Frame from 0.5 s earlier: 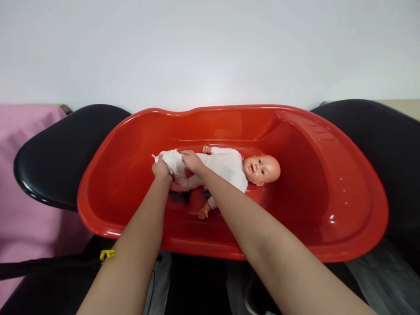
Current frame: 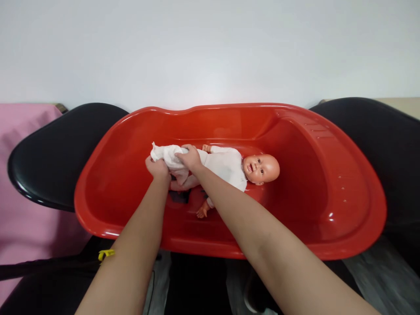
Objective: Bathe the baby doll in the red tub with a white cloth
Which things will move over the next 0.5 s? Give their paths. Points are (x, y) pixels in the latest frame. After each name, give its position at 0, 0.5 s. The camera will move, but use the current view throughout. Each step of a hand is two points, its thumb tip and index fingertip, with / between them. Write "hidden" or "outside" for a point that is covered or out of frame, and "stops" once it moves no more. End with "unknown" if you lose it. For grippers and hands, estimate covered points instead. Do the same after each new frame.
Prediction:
left hand: (160, 158)/(153, 154) (173, 153)/(171, 153)

